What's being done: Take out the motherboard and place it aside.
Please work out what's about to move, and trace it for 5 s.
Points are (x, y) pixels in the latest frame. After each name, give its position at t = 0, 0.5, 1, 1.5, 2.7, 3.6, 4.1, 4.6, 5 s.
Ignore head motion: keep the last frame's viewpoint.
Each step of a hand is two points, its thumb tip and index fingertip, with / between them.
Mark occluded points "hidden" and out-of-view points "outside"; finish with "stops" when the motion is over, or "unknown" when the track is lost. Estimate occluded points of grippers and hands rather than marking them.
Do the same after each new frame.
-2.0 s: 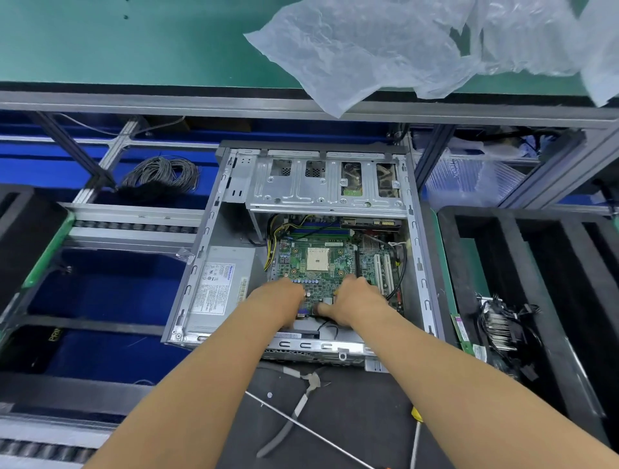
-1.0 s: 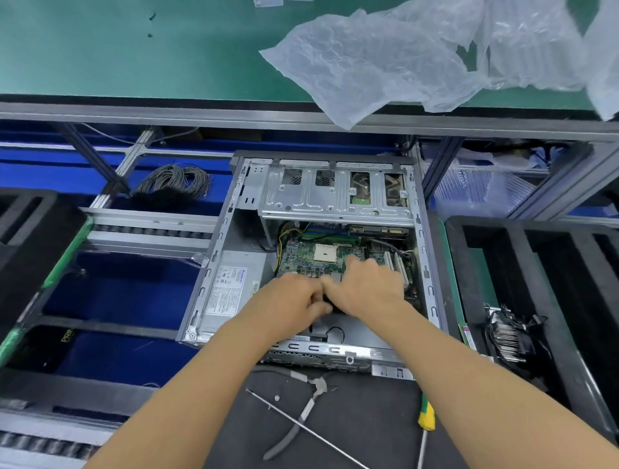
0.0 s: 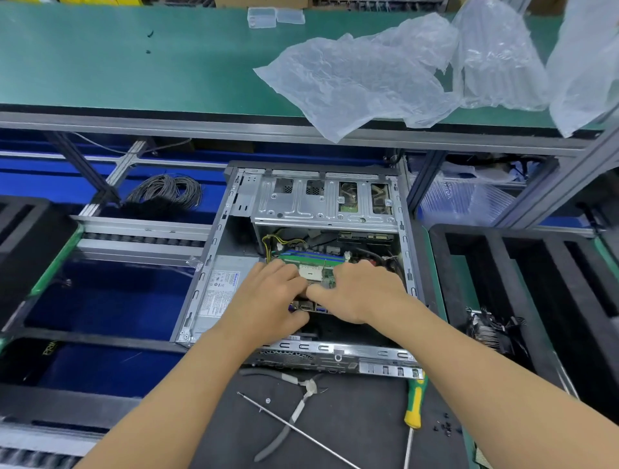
green motherboard: (324, 276) (334, 294) (336, 298) (336, 302) (344, 315) (378, 239) (469, 261) outside outside
black cable with orange connector: hidden (355, 290) (367, 275) (373, 320) stops
left hand: (298, 313)/(293, 301) (291, 323)/(291, 314) (293, 322)/(293, 314) (290, 324)/(292, 318) (295, 284)/(296, 274) (307, 252)/(263, 210) (338, 246)/(343, 248) (469, 262)/(452, 258) (574, 330)/(549, 325)
right hand: (310, 283)/(340, 284) (352, 283)/(356, 285) (377, 280)/(383, 283) (365, 275)/(361, 274) (314, 258)/(331, 286) (419, 129)/(410, 138) (589, 201)/(530, 204) outside outside

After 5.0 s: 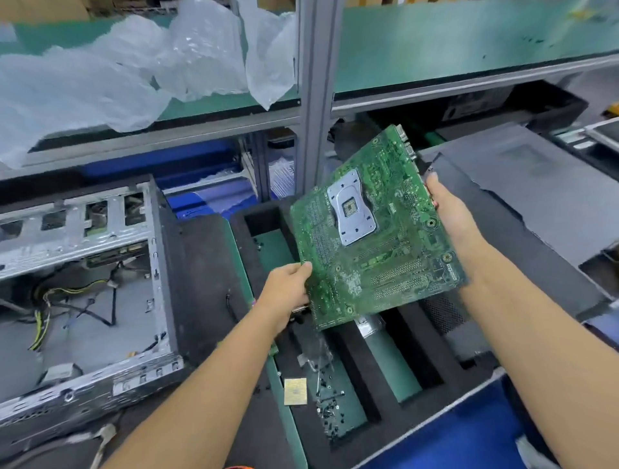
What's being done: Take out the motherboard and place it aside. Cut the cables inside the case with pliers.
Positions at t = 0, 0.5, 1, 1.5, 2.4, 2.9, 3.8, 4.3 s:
green motherboard: (373, 232) (379, 254) (334, 260) (338, 279) (360, 279) stops
grey-handled cutting pliers: (87, 442) (87, 442) (87, 442) (87, 442) (87, 442) (93, 457) (68, 450) (66, 423)
long screwdriver with orange and black handle: (239, 467) (239, 467) (239, 467) (239, 467) (239, 467) (179, 455) outside outside
left hand: (309, 262)/(306, 264) (338, 273)/(338, 274) (324, 270)/(326, 268) (275, 283)/(281, 277) outside (58, 453)/(60, 462) outside outside/(2, 468)
right hand: (426, 172)/(422, 184) (402, 201)/(386, 234) (347, 246)/(351, 267) (306, 276)/(321, 286) (105, 298)/(119, 282) outside/(123, 468) outside outside/(6, 385)

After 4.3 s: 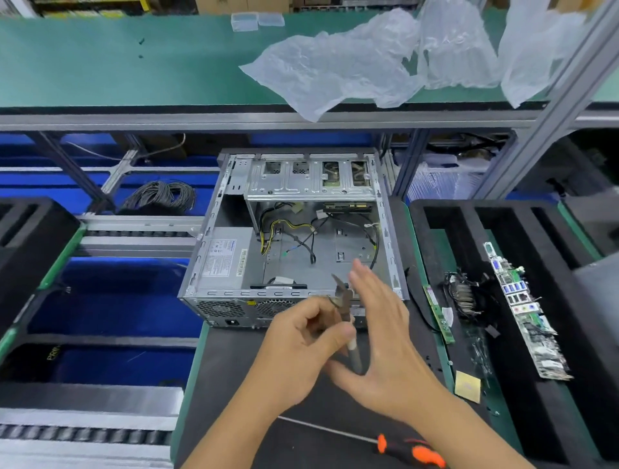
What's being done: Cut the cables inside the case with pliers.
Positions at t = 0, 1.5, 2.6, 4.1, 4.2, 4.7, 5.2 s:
grey-handled cutting pliers: (348, 319) (317, 243) (338, 221) (316, 248) stops
left hand: (352, 328)/(344, 328) (301, 217)/(316, 220) (284, 230)/(289, 229) (280, 235)/(291, 234) stops
right hand: (324, 357)/(347, 273) (297, 253)/(302, 235) (334, 218)/(333, 223) (316, 248)/(322, 229) (316, 248)/(322, 229) (322, 245)/(330, 236) (321, 241)/(335, 241)

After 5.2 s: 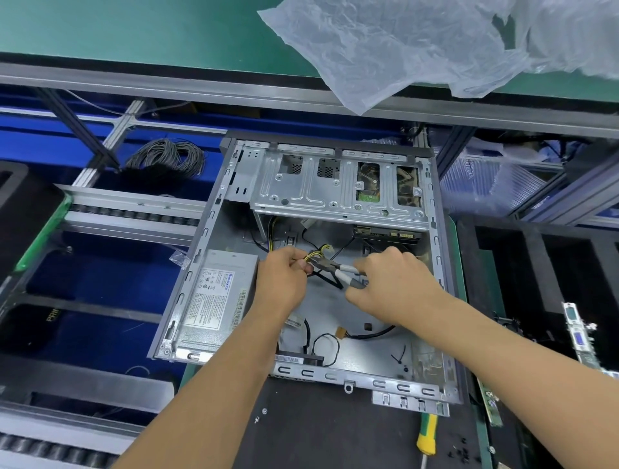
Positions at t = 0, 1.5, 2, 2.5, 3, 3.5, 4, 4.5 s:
grey-handled cutting pliers: (343, 275) (322, 244) (325, 245) (328, 242) (325, 243) (340, 275) stops
right hand: (349, 282)/(367, 282) (311, 254)/(316, 255) (307, 260)/(309, 254) (306, 262)/(309, 252) (304, 263)/(307, 254) (346, 290)/(364, 270) (351, 292)/(364, 272) (356, 292)/(367, 276)

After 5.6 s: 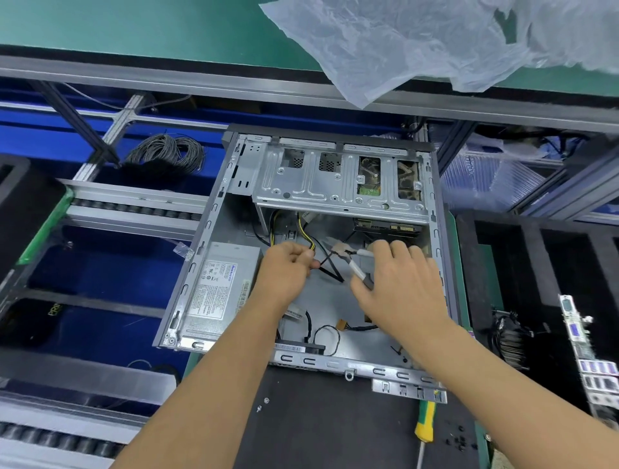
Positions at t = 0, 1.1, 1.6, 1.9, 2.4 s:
grey-handled cutting pliers: (357, 261) (324, 244) (359, 238) (443, 264) (534, 368)
yellow and black power cable bundle: (310, 247) (307, 243) (325, 261) (310, 240) (310, 240)
left hand: (307, 248)/(313, 251) (297, 243)/(308, 245) (325, 249)/(332, 241) (361, 270)/(368, 274) (396, 316)/(406, 315)
right hand: (357, 271)/(376, 258) (308, 259)/(312, 253) (337, 249)/(342, 250) (411, 274)/(420, 280) (513, 365)/(521, 376)

